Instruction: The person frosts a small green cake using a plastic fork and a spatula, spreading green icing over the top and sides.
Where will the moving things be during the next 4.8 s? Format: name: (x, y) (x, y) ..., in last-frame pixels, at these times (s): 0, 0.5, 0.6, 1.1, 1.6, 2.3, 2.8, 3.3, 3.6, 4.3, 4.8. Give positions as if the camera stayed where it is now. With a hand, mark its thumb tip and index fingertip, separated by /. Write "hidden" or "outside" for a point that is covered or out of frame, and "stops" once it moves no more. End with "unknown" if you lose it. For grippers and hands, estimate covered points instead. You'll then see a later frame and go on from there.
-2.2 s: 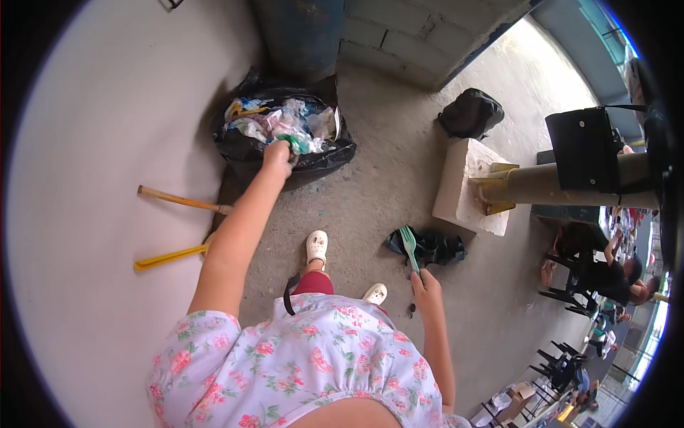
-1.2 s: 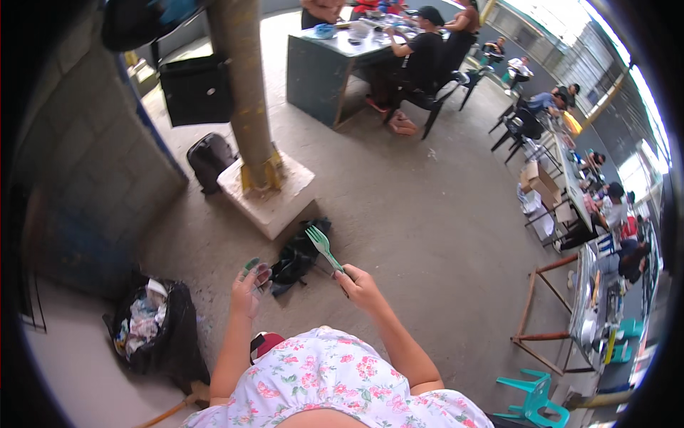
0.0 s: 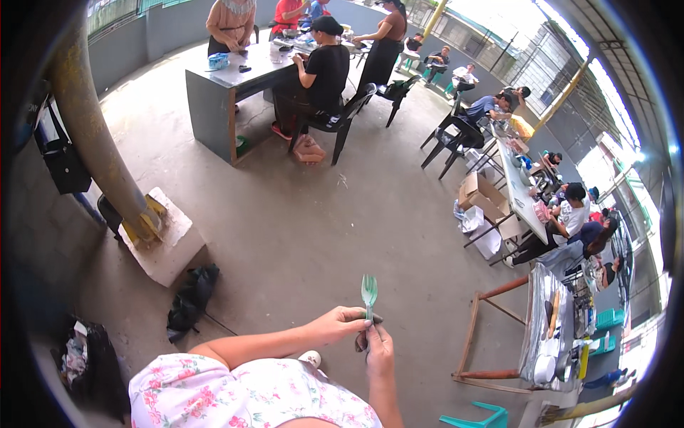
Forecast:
plastic fork with green icing: (370, 302) (383, 221) (373, 187) (378, 124) (425, 108) (453, 101) (445, 88) (449, 83) (450, 79) (451, 73) (433, 61)
left hand: (370, 322)/(381, 322) (386, 231)/(393, 234) (377, 195)/(384, 199) (382, 129)/(385, 132) (426, 110)/(429, 113) (452, 102)/(452, 105) (444, 91)/(445, 92) (447, 84)/(448, 85) (449, 80)/(450, 81) (449, 74)/(450, 75) (434, 63)/(434, 64)
right hand: (371, 325)/(360, 331) (396, 271)/(396, 263) (403, 264)/(405, 259) (402, 294)/(403, 299) (437, 121)/(433, 121) (452, 101)/(449, 103) (443, 87)/(442, 88) (447, 82)/(446, 83) (448, 79)/(447, 79) (449, 74)/(448, 74) (432, 61)/(432, 62)

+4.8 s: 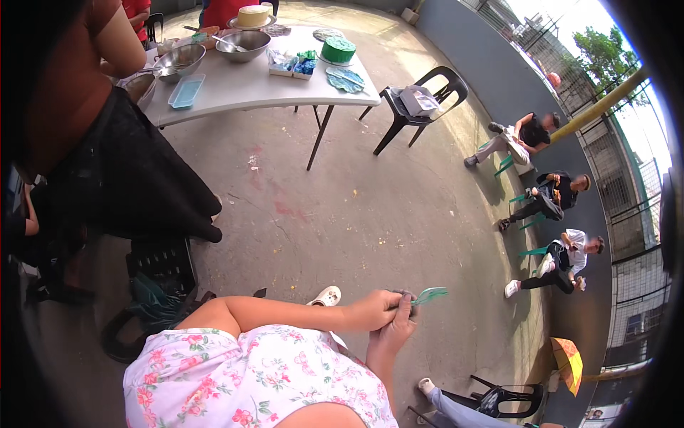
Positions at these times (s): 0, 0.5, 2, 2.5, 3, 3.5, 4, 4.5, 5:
plastic fork with green icing: (420, 299) (460, 187) (443, 65) (391, 40) (369, 13) (351, 21) (345, 34) (341, 40) (344, 39)
left hand: (402, 313)/(409, 312) (451, 198)/(454, 196) (440, 77)/(440, 79) (399, 52)/(397, 51) (373, 41)/(369, 42) (345, 50)/(343, 52) (342, 59)/(340, 61) (345, 66)/(344, 68) (348, 57)/(344, 59)
right hand: (410, 298)/(404, 297) (455, 184)/(451, 185) (441, 62)/(436, 63) (398, 44)/(394, 46) (375, 17)/(371, 18) (362, 23)/(356, 23) (357, 35)/(353, 32) (350, 39)/(346, 37) (352, 38)/(348, 35)

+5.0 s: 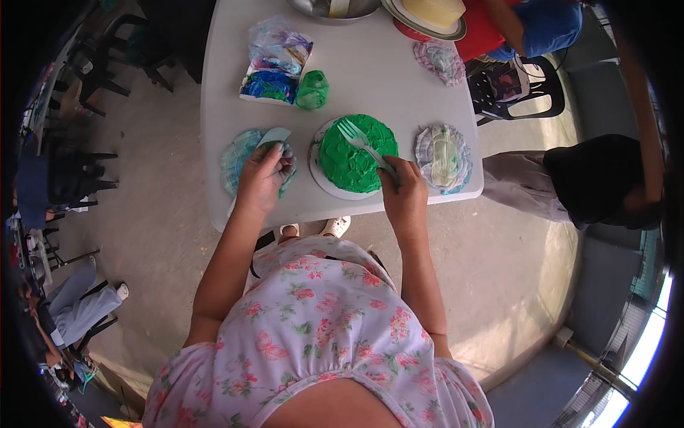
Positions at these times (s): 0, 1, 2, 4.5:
left hand: (275, 147)/(282, 145) (271, 152)/(283, 160) (269, 148)/(279, 154) (255, 151)/(274, 156)
right hand: (384, 172)/(389, 160) (373, 162)/(377, 153) (374, 161)/(379, 153) unknown

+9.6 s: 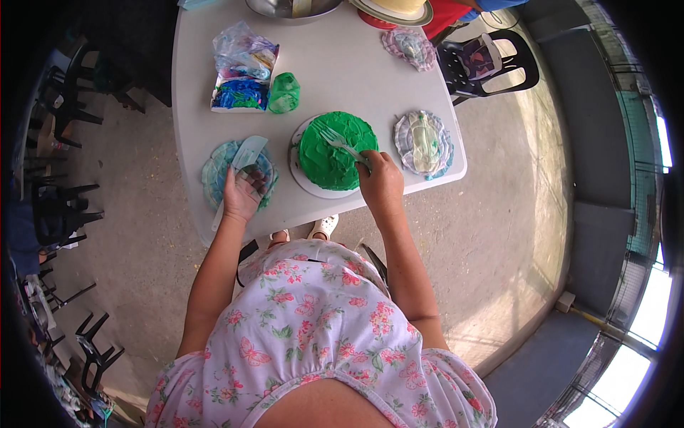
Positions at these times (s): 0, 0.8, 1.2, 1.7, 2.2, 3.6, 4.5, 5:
plastic fork with green icing: (345, 147) (351, 153) (353, 155) (356, 157) (361, 162) (373, 174) (380, 181) (383, 185)

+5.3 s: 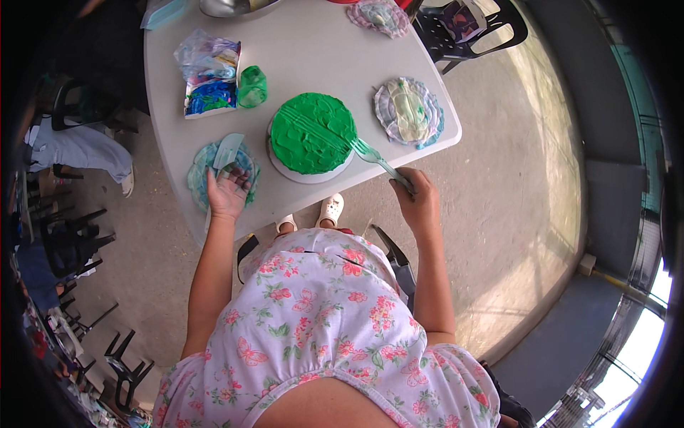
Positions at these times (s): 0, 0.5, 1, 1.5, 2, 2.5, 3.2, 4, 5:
plastic fork with green icing: (379, 160) (371, 137) (361, 129) (351, 127) (356, 120) (351, 122) (340, 113) (349, 109) (363, 126)
left hand: (208, 168)/(233, 166) (208, 168)/(233, 167) (209, 169)/(234, 168) (220, 163)/(240, 164) (231, 155)/(246, 160) (233, 158)/(245, 161) (230, 159)/(244, 161) (233, 159)/(245, 162) (249, 156)/(258, 156)
right hand: (394, 182)/(399, 173) (384, 162)/(371, 163) (374, 154)/(365, 152) (367, 152)/(357, 151) (375, 146)/(371, 142) (372, 148)/(371, 135) (366, 136)/(366, 122) (365, 140)/(363, 130) (377, 156)/(371, 149)

